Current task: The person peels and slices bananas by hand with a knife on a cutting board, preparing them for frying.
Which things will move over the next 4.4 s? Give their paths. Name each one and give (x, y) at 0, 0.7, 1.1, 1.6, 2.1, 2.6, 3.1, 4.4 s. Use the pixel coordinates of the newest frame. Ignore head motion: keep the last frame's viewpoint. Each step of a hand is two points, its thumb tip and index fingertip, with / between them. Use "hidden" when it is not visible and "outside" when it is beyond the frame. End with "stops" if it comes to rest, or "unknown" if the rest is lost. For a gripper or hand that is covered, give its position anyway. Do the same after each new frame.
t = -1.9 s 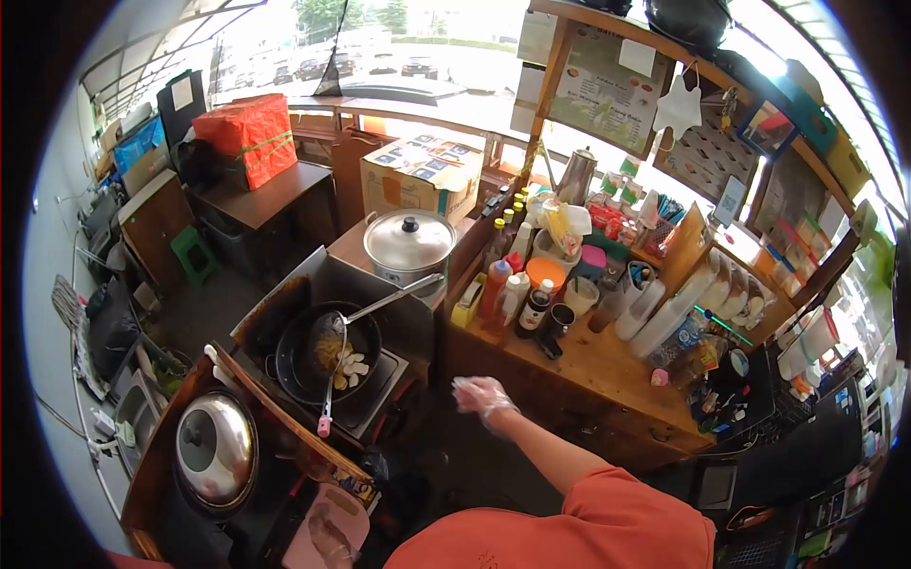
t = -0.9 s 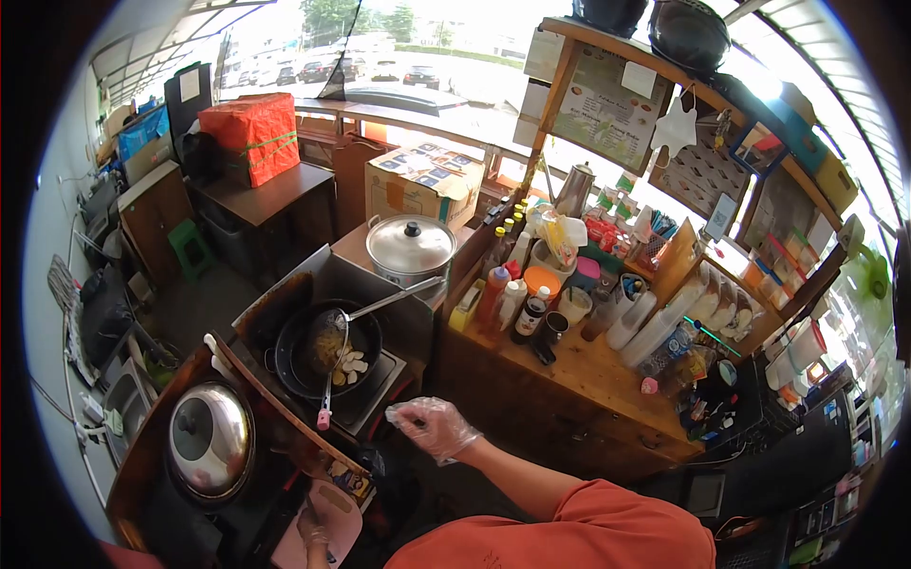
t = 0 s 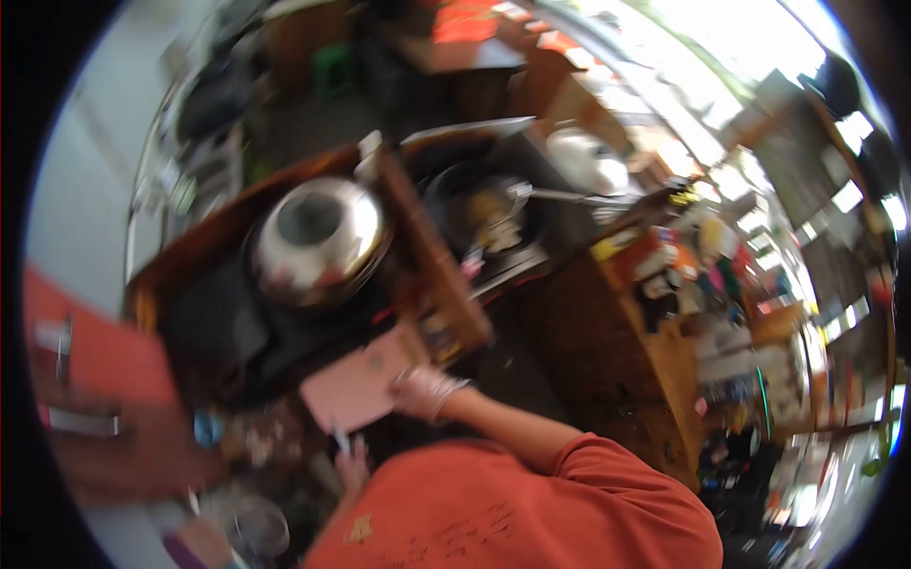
blue-handled kitchen knife: (340, 437) (364, 367) (364, 369) (360, 367) (353, 369) (362, 363) stops
left hand: (359, 438)/(362, 445) (362, 392)/(358, 370) (360, 388)/(359, 368) (358, 383)/(358, 365) (354, 377)/(358, 364) (354, 384)/(357, 363) (358, 384)/(362, 364) (361, 378)/(362, 364)
right hand: (397, 401)/(398, 395) (381, 357)/(385, 357) (378, 355)/(382, 355) (387, 366)/(386, 363) (439, 411)/(443, 417) (377, 372)/(381, 363) stops

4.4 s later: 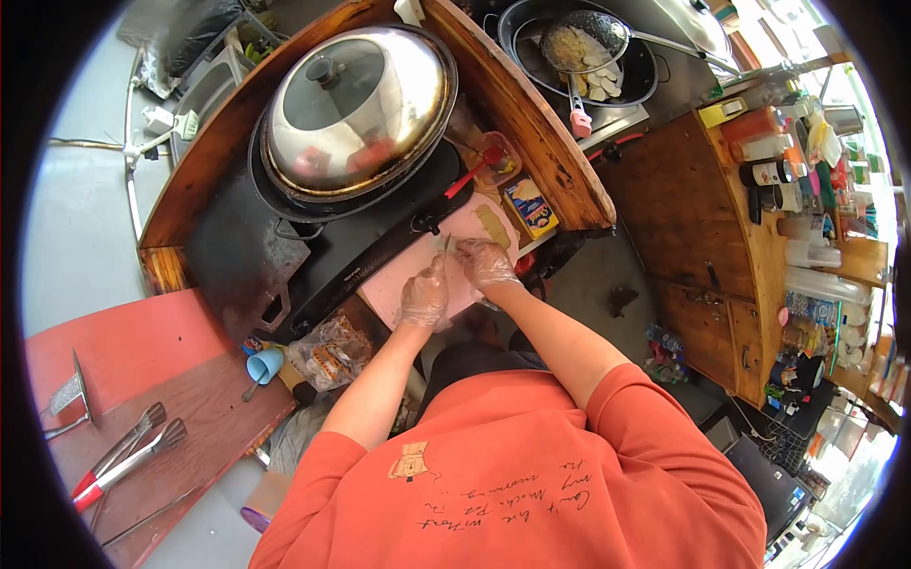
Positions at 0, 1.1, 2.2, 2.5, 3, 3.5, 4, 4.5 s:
blue-handled kitchen knife: (444, 249) (449, 253) (452, 256) (453, 255) (442, 262) (412, 262) (410, 266) (416, 299)
pale round meatball: (448, 245) (444, 244) (445, 244) (445, 244) (442, 245) (433, 250) (532, 173) (651, 95)
left hand: (438, 273)/(438, 255) (443, 276)/(444, 256) (449, 279)/(448, 256) (448, 285)/(449, 255) (435, 298)/(435, 268) (403, 287)/(405, 266) (420, 297)/(407, 268) (439, 352)/(429, 334)
right hand: (459, 255)/(460, 247) (459, 255)/(459, 245) (463, 257)/(460, 251) (461, 258)/(460, 252) (452, 253)/(459, 230) (431, 259)/(438, 254) (485, 284)/(466, 266) (665, 73)/(651, 76)

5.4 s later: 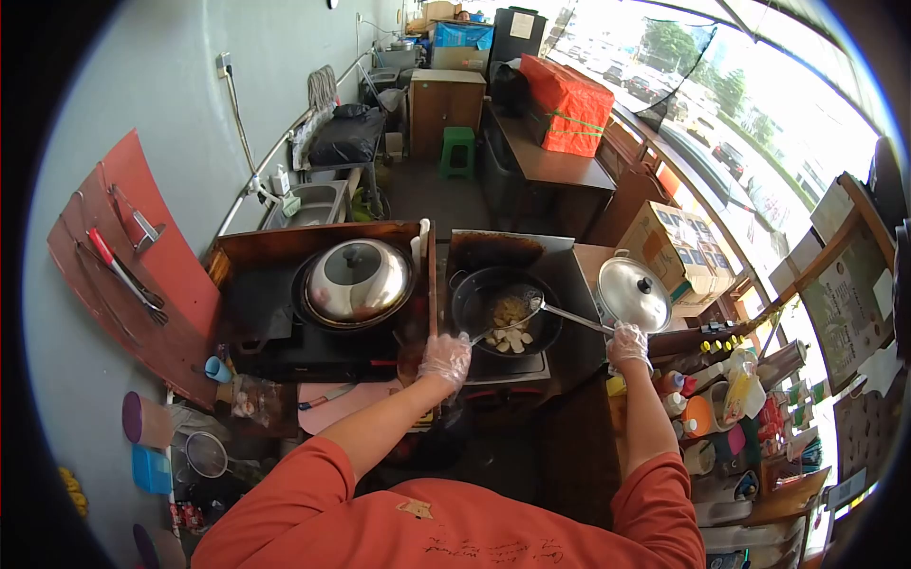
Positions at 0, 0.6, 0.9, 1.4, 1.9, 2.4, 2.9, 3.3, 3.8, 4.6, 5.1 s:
metal spatula with pink handle tip: (478, 339) (486, 324) (481, 312) (471, 335) (471, 304) (467, 322) (467, 324) (474, 330) (487, 334) (467, 335) (462, 341)
left hand: (463, 351)/(460, 345) (481, 331)/(467, 330) (458, 328)/(458, 321) (449, 350)/(449, 347) (455, 317)/(452, 318) (454, 325)/(452, 332) (442, 328)/(442, 326) (448, 346)/(451, 346) (468, 345)/(466, 348) (448, 356)/(446, 346) (440, 367)/(434, 344)
right hand: (616, 338)/(618, 329) (599, 351)/(610, 350) (594, 360)/(599, 365) (590, 384)/(588, 385) (590, 374)/(589, 375) (576, 376)/(574, 379) (609, 381)/(599, 374) (588, 372)/(587, 370) (606, 351)/(601, 345) (609, 340)/(620, 342) (613, 349)/(620, 336)

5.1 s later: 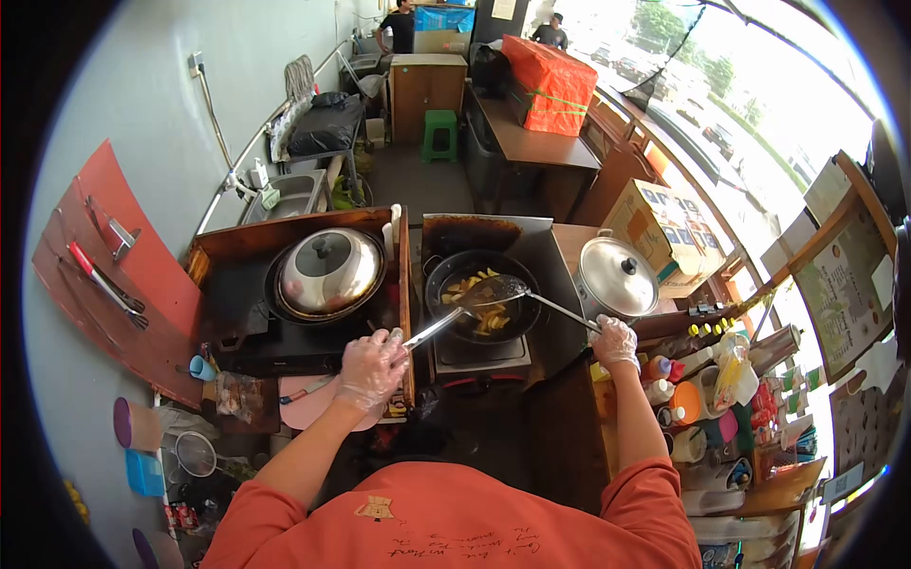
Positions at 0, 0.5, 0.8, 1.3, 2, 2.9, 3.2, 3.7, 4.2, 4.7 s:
clear plastic bag of food: (239, 397) (239, 397) (239, 397) (235, 393) (229, 388) (220, 467) (243, 568) outside stops
left hand: (405, 359)/(398, 335) (175, 305)/(162, 279) (102, 287)/(93, 233) (80, 391)/(62, 370) (234, 398)/(229, 394) (202, 492)/(190, 476) (229, 566)/(235, 562) outside (244, 478)/(237, 470) (300, 429)/(303, 419)
right hand: (593, 334)/(601, 321) (605, 309)/(611, 295) (627, 283)/(631, 277) (461, 348)/(460, 346) (287, 395)/(291, 393) (233, 470)/(233, 467) (233, 509)/(227, 504) (267, 462)/(273, 458) (289, 439)/(292, 432) (385, 449)/(391, 444)

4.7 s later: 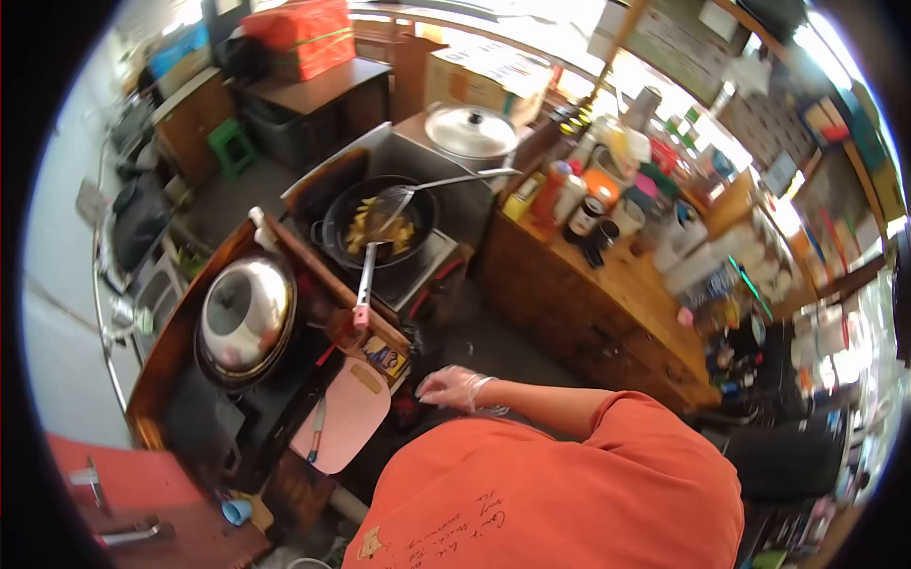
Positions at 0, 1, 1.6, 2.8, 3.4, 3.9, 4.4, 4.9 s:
blue-handled kitchen knife: (317, 428) (326, 421) (353, 496) hidden hidden hidden hidden hidden
left hand: (346, 464)/(339, 455) (340, 441)/(324, 427) (376, 504)/(365, 492) unknown
right hand: (426, 397)/(425, 391) (566, 380)/(565, 379) (500, 351)/(514, 346) unknown

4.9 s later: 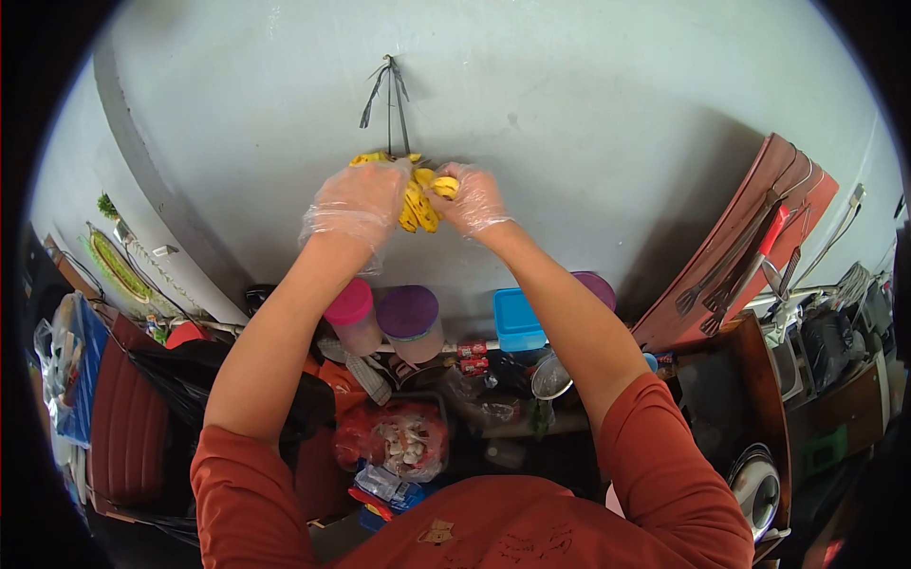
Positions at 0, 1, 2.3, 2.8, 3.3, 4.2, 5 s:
blue-handled kitchen knife: hidden (480, 211) (437, 357) (399, 285) (371, 187) hidden (417, 176)
large bunch of bananas on a string: (410, 195) (417, 190) (417, 190) (401, 194) (390, 196) (394, 208) (421, 198)
pair of yellow bananas: (446, 186) (569, 379) hidden hidden hidden hidden hidden
single yellow banana: hidden hidden hidden (433, 179) (416, 182) (408, 191) (463, 212)
left hand: (389, 183)/(401, 168) (455, 233)/(463, 205) (419, 378)/(424, 357) (378, 318)/(381, 290) (330, 225)/(344, 196) (366, 202)/(377, 188) (385, 210)/(384, 195)
right hand: (426, 194)/(437, 184) (566, 365)/(550, 362) (580, 373)/(587, 365) (416, 203)/(443, 171) (384, 222)/(418, 181) (399, 201)/(419, 204) (451, 221)/(468, 209)

